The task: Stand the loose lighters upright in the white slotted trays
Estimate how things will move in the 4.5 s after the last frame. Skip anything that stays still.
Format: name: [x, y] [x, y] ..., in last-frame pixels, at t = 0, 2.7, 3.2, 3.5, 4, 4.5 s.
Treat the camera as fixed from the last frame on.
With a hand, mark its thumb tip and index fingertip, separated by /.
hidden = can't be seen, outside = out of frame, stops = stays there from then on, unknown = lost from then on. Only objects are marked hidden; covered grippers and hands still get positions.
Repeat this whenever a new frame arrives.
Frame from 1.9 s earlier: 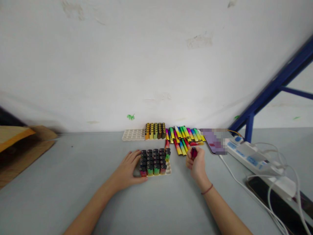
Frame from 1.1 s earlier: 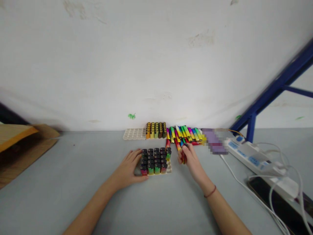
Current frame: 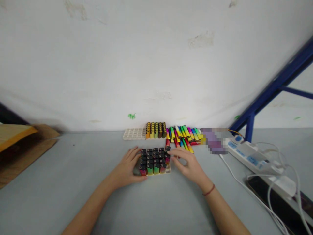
white tray of black-capped lighters: [156, 163] [150, 159] stops
magenta gradient lighter: [167, 159] [162, 154] [162, 154] [162, 154] hidden hidden
red and gold lighter: [168, 143] [182, 155] [170, 156] [165, 158] [163, 158] [163, 158]
red and gold lighter: [178, 144] [178, 144] [178, 144] [178, 144] [178, 144] [177, 152]
right hand: [173, 157]/[168, 153] [185, 146]/[181, 157] [172, 155]/[170, 152] [169, 159]/[166, 153] [171, 157]/[165, 150] [178, 155]/[177, 155]

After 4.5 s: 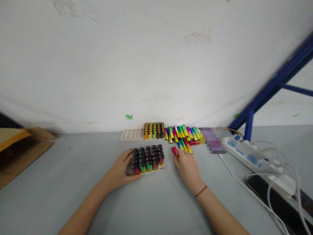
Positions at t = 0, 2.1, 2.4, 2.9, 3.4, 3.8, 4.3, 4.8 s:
white tray of black-capped lighters: [148, 161] [148, 161] [148, 161] [149, 161] [105, 163] [100, 145] [130, 133] [131, 131]
white slotted tray: [133, 134] [133, 134] [133, 134] [133, 134] [132, 135] [144, 160] [155, 158] [156, 158]
red and gold lighter: [176, 153] hidden [174, 157] [163, 164] [120, 163] hidden hidden hidden
left hand: [139, 175]/[137, 157] [139, 175]/[138, 156] [140, 176]/[138, 157] [140, 176]/[140, 154] [99, 177]/[97, 165] [98, 157]/[97, 145] [125, 142]/[125, 135] [135, 148]/[131, 137]

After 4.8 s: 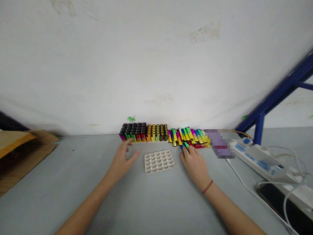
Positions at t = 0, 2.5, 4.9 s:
white slotted tray: [159, 161] [169, 164] [170, 166]
blue and gold lighter: [183, 149] [185, 150] [158, 155]
left hand: [137, 151]/[133, 140] [160, 177]/[159, 156] [160, 179]/[158, 156]

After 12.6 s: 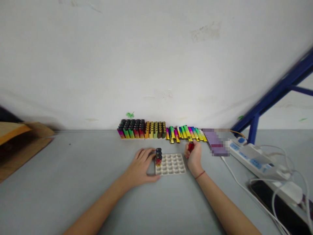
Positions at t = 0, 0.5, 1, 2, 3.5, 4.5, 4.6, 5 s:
red and gold lighter: [191, 147] [192, 147] [186, 146] [159, 163] stops
yellow-gold lighter: hidden hidden hidden [183, 135] [190, 145] [185, 147] [183, 148] [164, 166]
right hand: [193, 140]/[189, 149] [195, 140]/[190, 148] [183, 141]/[182, 146] [179, 135]/[179, 134] [187, 140]/[192, 152] [185, 139]/[185, 150] [184, 140]/[182, 150] [164, 168]/[163, 162]

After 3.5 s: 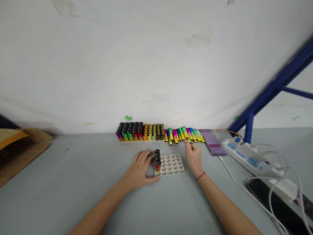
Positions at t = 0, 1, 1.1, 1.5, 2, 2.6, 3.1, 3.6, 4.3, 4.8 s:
yellow-gold lighter: [189, 146] [183, 148] [181, 150] [163, 168] [160, 170] stops
green and gold lighter: [186, 133] [186, 133] [186, 133] [186, 133] [186, 133] [185, 132] [188, 145] [194, 151] [195, 150] hidden
right hand: [186, 141]/[191, 152] [183, 141]/[183, 151] [182, 142]/[181, 152] [163, 169]/[162, 164] [168, 161]/[169, 160] [184, 131]/[188, 134] [186, 135]/[185, 142] [195, 143]/[194, 153] [196, 142]/[194, 153] unknown

